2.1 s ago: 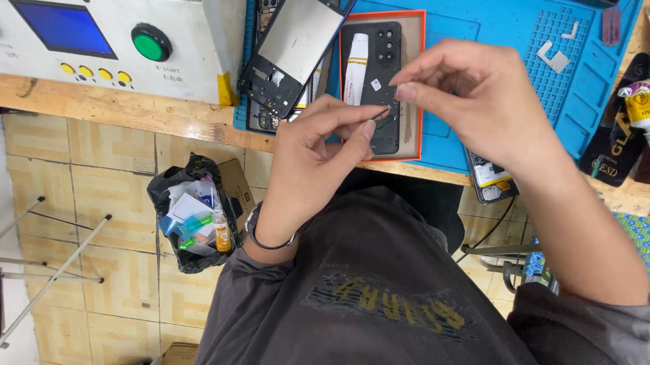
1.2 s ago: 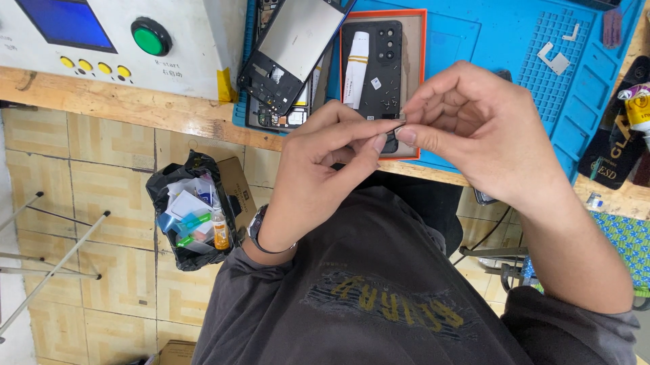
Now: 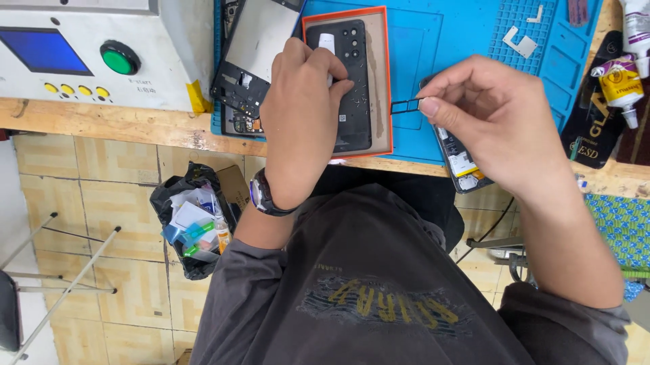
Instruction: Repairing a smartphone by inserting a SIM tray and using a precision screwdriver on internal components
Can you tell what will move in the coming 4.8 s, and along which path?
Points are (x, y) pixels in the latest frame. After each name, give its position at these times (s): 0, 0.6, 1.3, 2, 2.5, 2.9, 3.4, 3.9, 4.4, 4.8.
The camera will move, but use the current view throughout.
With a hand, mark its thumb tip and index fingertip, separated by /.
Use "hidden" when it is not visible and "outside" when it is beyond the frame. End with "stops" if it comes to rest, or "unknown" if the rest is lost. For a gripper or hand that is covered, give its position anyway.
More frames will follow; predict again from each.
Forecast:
black SIM tray: (406, 105) (401, 117) (398, 122) (409, 135) (408, 131) (409, 131) (409, 132) (412, 137) (408, 138) (389, 127)
white SIM card: (354, 100) (385, 125) (390, 117) (406, 135) (405, 132) (406, 132) (409, 133) (411, 137) (408, 138) (391, 126)
left hand: (345, 84)/(336, 80) (385, 130)/(376, 125) (394, 130)/(377, 107) (404, 140)/(400, 130) (404, 137)/(400, 127) (402, 138)/(401, 123) (407, 141)/(399, 124) (409, 145)/(404, 137) (400, 145)/(400, 136) (380, 132)/(379, 124)
right hand: (420, 104)/(423, 96) (416, 120)/(423, 109) (409, 125)/(411, 116) (412, 136)/(410, 131) (411, 131)/(406, 125) (410, 132)/(407, 125) (412, 131)/(413, 125) (412, 136)/(419, 120) (411, 134)/(414, 128) (435, 163)/(506, 105)

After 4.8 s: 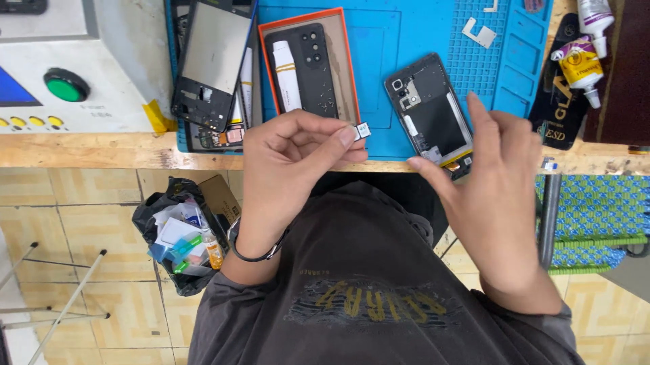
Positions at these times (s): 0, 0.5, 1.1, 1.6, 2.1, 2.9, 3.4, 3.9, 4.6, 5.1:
black SIM tray: (361, 132) (355, 123) (453, 168) (454, 172) (444, 164) (443, 200) hidden hidden hidden hidden
white SIM card: (363, 130) (357, 121) (458, 167) (459, 171) hidden hidden hidden hidden hidden hidden
black OPPO smartphone: (431, 118) (452, 108) (534, 180) (524, 187) (506, 192) (505, 192) (479, 211) (488, 207) (528, 132) (509, 141)
small piece of yellow tape: hidden hidden (523, 228) (514, 239) (502, 239) (514, 243) (498, 255) (509, 256) (508, 199) (487, 201)
left hand: (352, 138)/(350, 129) (344, 127)/(342, 122) (438, 175)/(431, 168) (438, 179)/(433, 170) (435, 173)/(432, 165) (430, 199)/(472, 145) (431, 228)/(443, 190) (437, 201)/(450, 182) (470, 201)/(445, 190) (474, 196)/(475, 193)
right hand: (413, 161)/(475, 97) (438, 146)/(477, 95) (579, 187)/(471, 204) (569, 200)/(456, 206) (564, 203)/(448, 189) (551, 193)/(447, 224) (528, 208)/(434, 242) (540, 208)/(436, 238) (584, 151)/(466, 120) (574, 168)/(467, 117)

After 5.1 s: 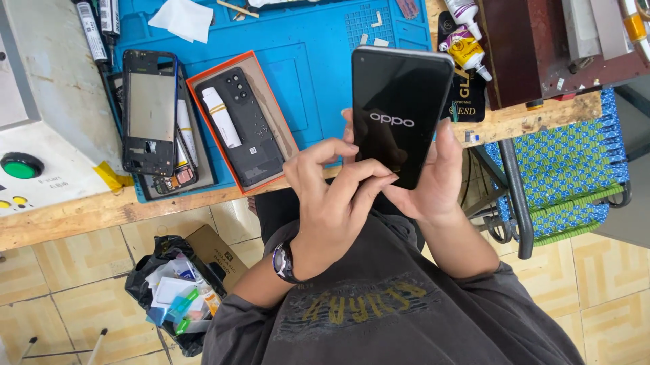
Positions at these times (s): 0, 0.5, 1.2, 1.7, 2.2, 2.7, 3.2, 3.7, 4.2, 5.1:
black OPPO smartphone: (396, 118) (387, 113) (330, 118) (331, 127) (355, 130) (390, 106) (406, 107) (428, 121) (423, 134) (324, 149)
small piece of yellow tape: (396, 172) (295, 250) hidden hidden hidden hidden hidden hidden hidden hidden
left hand: (385, 171)/(385, 168) (287, 259)/(284, 252) (164, 313)/(163, 314) (286, 208)/(273, 167) (328, 173)/(333, 147) (373, 192)/(354, 169) (377, 202)/(366, 196) (383, 207)/(367, 199) (377, 198)/(363, 185) (337, 155)/(342, 147)
right hand: (449, 126)/(364, 107) (428, 108)/(341, 115) (322, 152)/(335, 90) (330, 162)/(351, 94) (390, 136)/(383, 114) (388, 132)/(385, 90) (393, 143)/(384, 98) (431, 131)/(403, 108) (427, 133)/(401, 113) (359, 209)/(370, 172)

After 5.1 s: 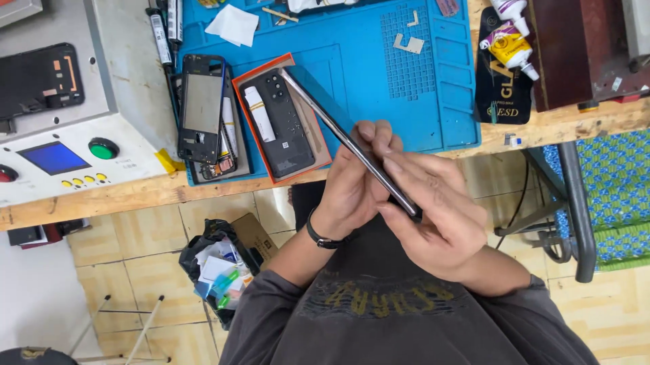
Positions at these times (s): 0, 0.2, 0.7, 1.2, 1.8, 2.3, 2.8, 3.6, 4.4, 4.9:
black OPPO smartphone: (351, 142) (354, 139) (367, 147) (396, 169) (374, 165) (368, 153) (381, 153) (451, 131) (460, 124) (475, 142)
left hand: (364, 148)/(370, 141) (373, 153)/(376, 139) (374, 152)/(382, 146) (405, 165)/(415, 160) (393, 166)/(396, 162) (390, 158)/(390, 158) (401, 156)/(399, 149) (429, 170)/(417, 151) (429, 168)/(425, 159) (431, 212)/(430, 183)
right hand: (381, 201)/(394, 166) (398, 201)/(402, 170) (405, 242)/(434, 162) (448, 201)/(441, 175) (419, 193)/(410, 186) (424, 198)/(423, 181) (443, 175)/(439, 164) (423, 190)/(421, 96) (436, 167)/(413, 106) (427, 186)/(433, 108)

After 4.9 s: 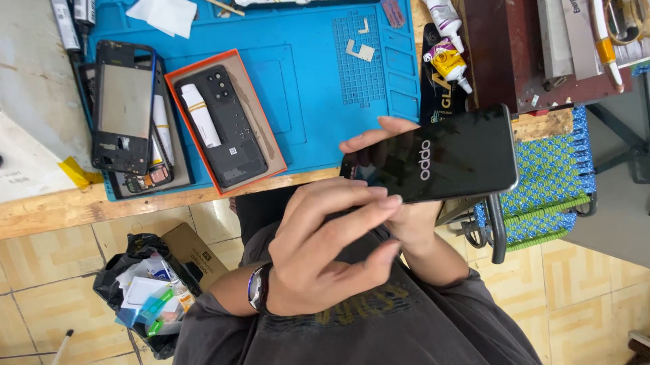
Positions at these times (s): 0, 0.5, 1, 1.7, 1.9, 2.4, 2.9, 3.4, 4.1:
black OPPO smartphone: (429, 159) (412, 182) (414, 182) (406, 180) (405, 177) (374, 182) (375, 173) (380, 167) (363, 184)
left hand: (392, 229)/(391, 202) (417, 235)/(409, 216) (414, 242)/(410, 214) (405, 233)/(399, 209) (409, 234)/(396, 205) (367, 223)/(369, 135) (370, 216)/(355, 129) (370, 206)/(368, 198) (360, 232)/(351, 133)
right hand: (385, 201)/(384, 122) (377, 180)/(368, 129) (398, 172)/(371, 136) (385, 173)/(371, 133) (380, 188)/(369, 133) (380, 165)/(358, 125) (392, 155)/(363, 125) (378, 166)/(369, 123) (343, 226)/(347, 145)

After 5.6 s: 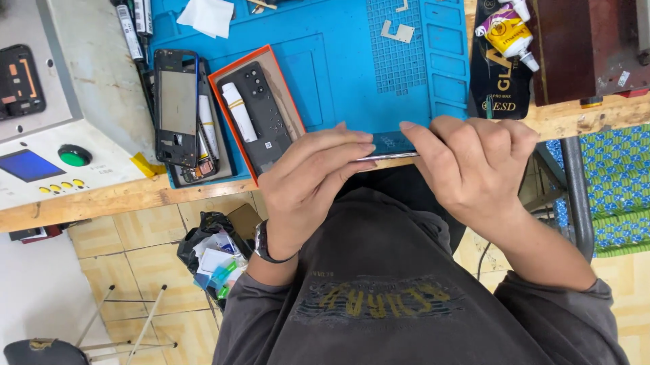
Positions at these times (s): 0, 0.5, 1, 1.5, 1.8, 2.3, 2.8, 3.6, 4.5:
black OPPO smartphone: (389, 146) (393, 133) (394, 127) (388, 123) (388, 123) (387, 125) (384, 127) (386, 121) (390, 122)
left hand: (362, 163)/(369, 150) (366, 157)/(371, 144) (372, 152)/(371, 136) (378, 142)/(380, 130) (380, 137)/(383, 133) (373, 144)/(376, 130) (372, 143)/(376, 128) (382, 135)/(383, 122) (384, 134)/(385, 124)
right hand: (412, 132)/(409, 119) (418, 153)/(413, 142) (410, 151)/(414, 144) (405, 159)/(404, 137) (401, 158)/(401, 144) (398, 161)/(403, 138) (399, 161)/(403, 135) (407, 152)/(405, 135) (417, 160)/(412, 134)

